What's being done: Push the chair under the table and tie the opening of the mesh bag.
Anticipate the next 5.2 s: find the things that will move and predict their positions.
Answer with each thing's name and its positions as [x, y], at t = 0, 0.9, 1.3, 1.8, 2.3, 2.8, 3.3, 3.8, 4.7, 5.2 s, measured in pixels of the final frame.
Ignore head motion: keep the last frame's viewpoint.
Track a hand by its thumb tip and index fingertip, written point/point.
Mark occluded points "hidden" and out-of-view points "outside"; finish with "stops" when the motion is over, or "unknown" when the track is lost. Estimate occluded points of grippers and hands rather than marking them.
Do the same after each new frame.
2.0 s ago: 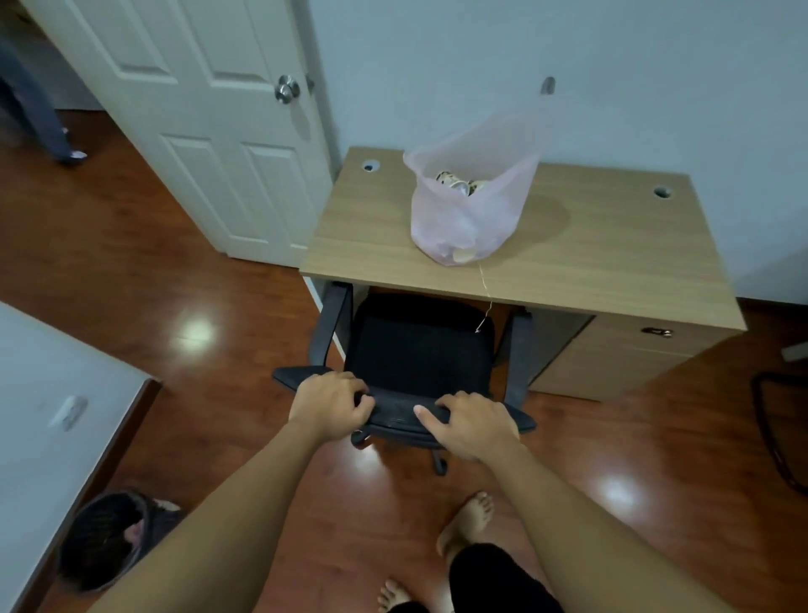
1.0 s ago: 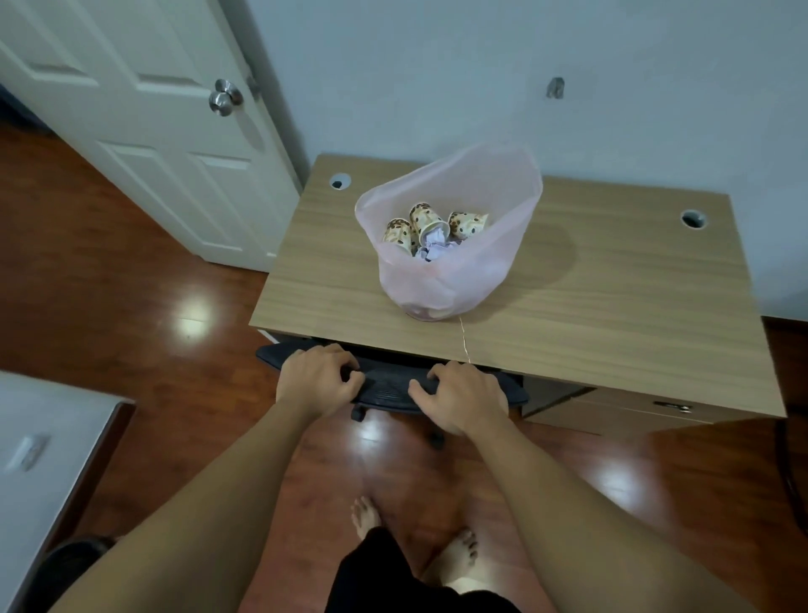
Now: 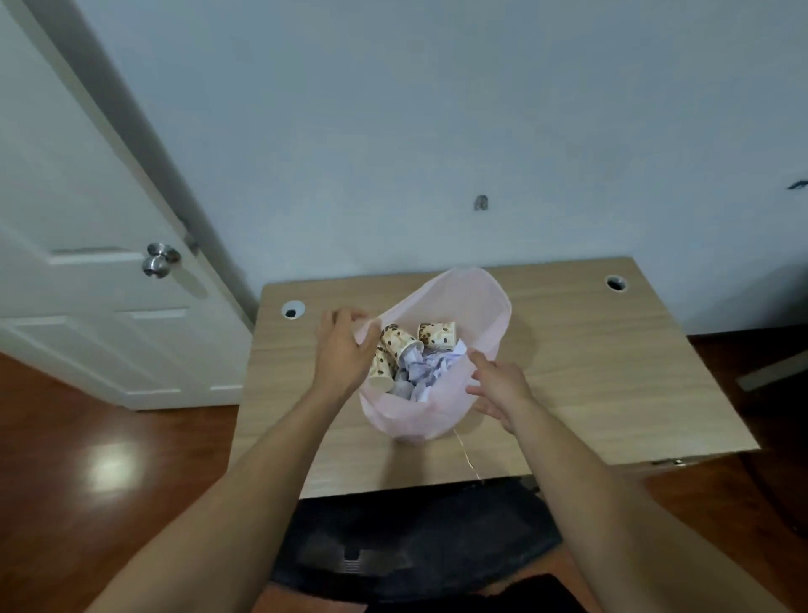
pink mesh bag of trash: [427, 360] [410, 348] [406, 354] [408, 363] [410, 364] [425, 356] [408, 367] [418, 390] [424, 391] [397, 395]
left hand: [377, 325]/[366, 323] [295, 298]/[302, 299] [301, 307]/[309, 303] [295, 347]/[323, 324] [306, 317]/[317, 330] [305, 308]/[329, 307] [334, 272]/[328, 299] [442, 345]/[393, 348] [416, 319]/[418, 302] [338, 271]/[362, 284]
right hand: [469, 351]/[475, 368] [527, 294]/[524, 298] [536, 307]/[517, 307] [521, 313]/[510, 315] [517, 296]/[519, 307] [512, 265]/[509, 270] [471, 267]/[474, 281] [439, 260]/[443, 268] [431, 265]/[432, 285] [384, 337]/[428, 341]

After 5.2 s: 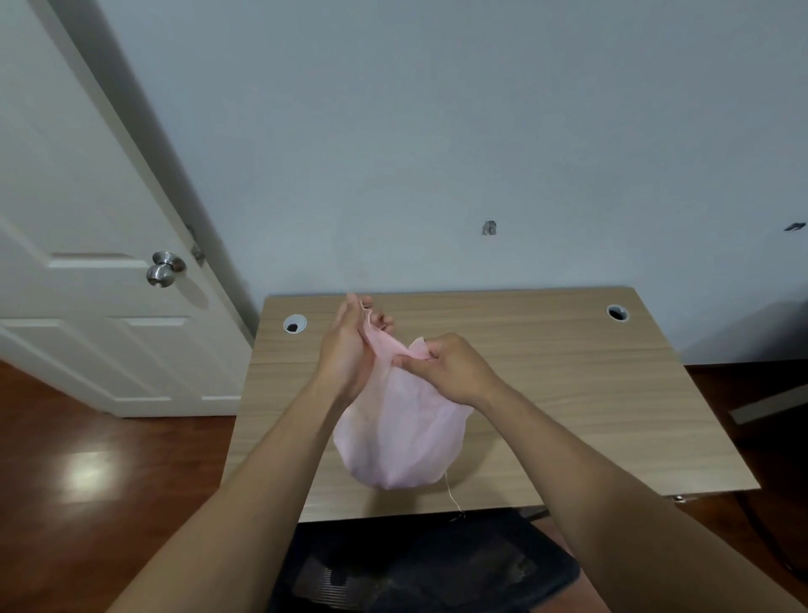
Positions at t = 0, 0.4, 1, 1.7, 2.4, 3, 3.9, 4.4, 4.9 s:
pink mesh bag of trash: [401, 420] [408, 408] [424, 419] [427, 413] [429, 414] [436, 419] [410, 425] [415, 437] [415, 456]
left hand: [353, 294]/[376, 307] [389, 310]/[419, 329] [454, 345]/[454, 342] [440, 332]/[438, 344] [378, 315]/[397, 333] [428, 342]/[435, 357] [403, 344]/[426, 323] [412, 333]/[419, 343] [409, 357]/[410, 382]
right hand: [396, 363]/[441, 370] [400, 342]/[431, 366] [456, 286]/[434, 302] [445, 312]/[427, 321] [458, 314]/[448, 320] [416, 326]/[407, 323] [418, 352]/[415, 352] [419, 348]/[413, 367] [405, 365]/[419, 402]

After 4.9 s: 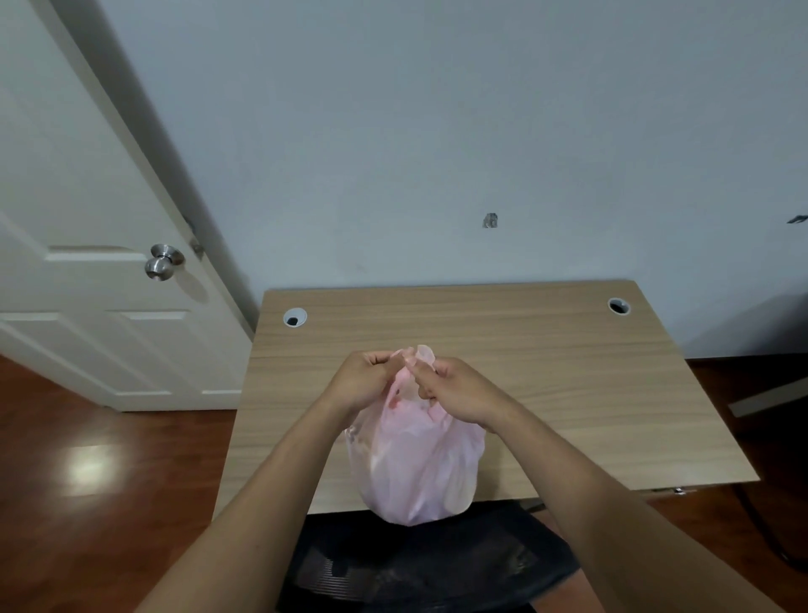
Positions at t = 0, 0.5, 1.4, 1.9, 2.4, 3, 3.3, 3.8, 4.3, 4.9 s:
pink mesh bag of trash: [417, 449] [405, 410] [411, 389] [419, 409] [420, 423] [423, 424] [425, 431] [417, 431] [407, 458] [418, 445]
left hand: [410, 350]/[412, 375] [356, 373]/[358, 396] [387, 343]/[393, 346] [389, 348]/[387, 347] [404, 357]/[408, 339] [404, 358]/[415, 373] [408, 374]/[417, 362] [390, 372]/[399, 373] [392, 390]/[396, 393] [381, 416]/[380, 426]
right hand: [407, 358]/[421, 395] [437, 373]/[447, 403] [436, 315]/[425, 340] [427, 340]/[432, 326] [419, 362]/[406, 354] [412, 352]/[428, 361] [420, 358]/[434, 363] [419, 375]/[421, 397] [392, 403]/[406, 410] [434, 415]/[455, 442]

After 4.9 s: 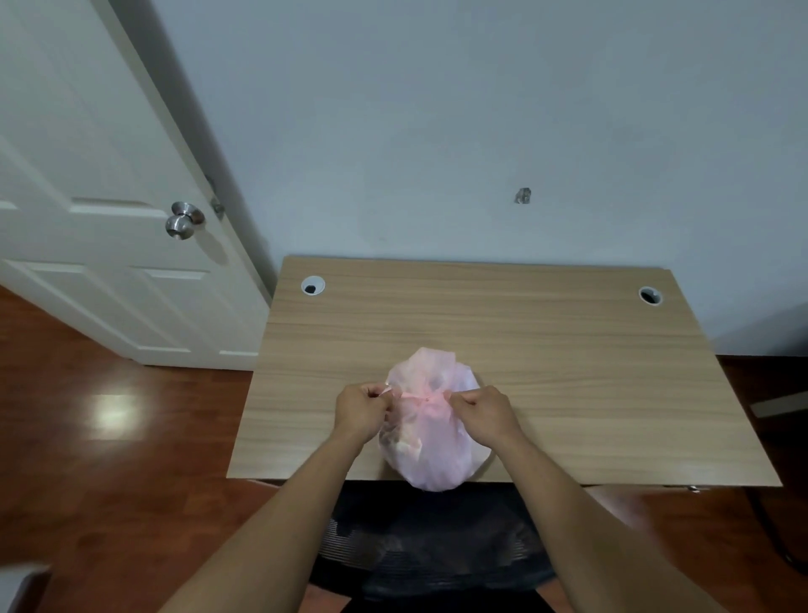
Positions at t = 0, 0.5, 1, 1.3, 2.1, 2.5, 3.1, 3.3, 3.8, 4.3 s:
pink mesh bag of trash: [432, 423] [439, 427] [433, 442] [372, 440] outside outside outside outside outside outside
left hand: [396, 392]/[394, 401] [423, 429]/[415, 401] [404, 423]/[399, 423] [336, 444]/[337, 439] outside outside outside outside outside outside
right hand: [450, 395]/[470, 423] [453, 398]/[447, 410] [437, 396]/[435, 411] [383, 406]/[367, 416] outside outside outside outside outside outside

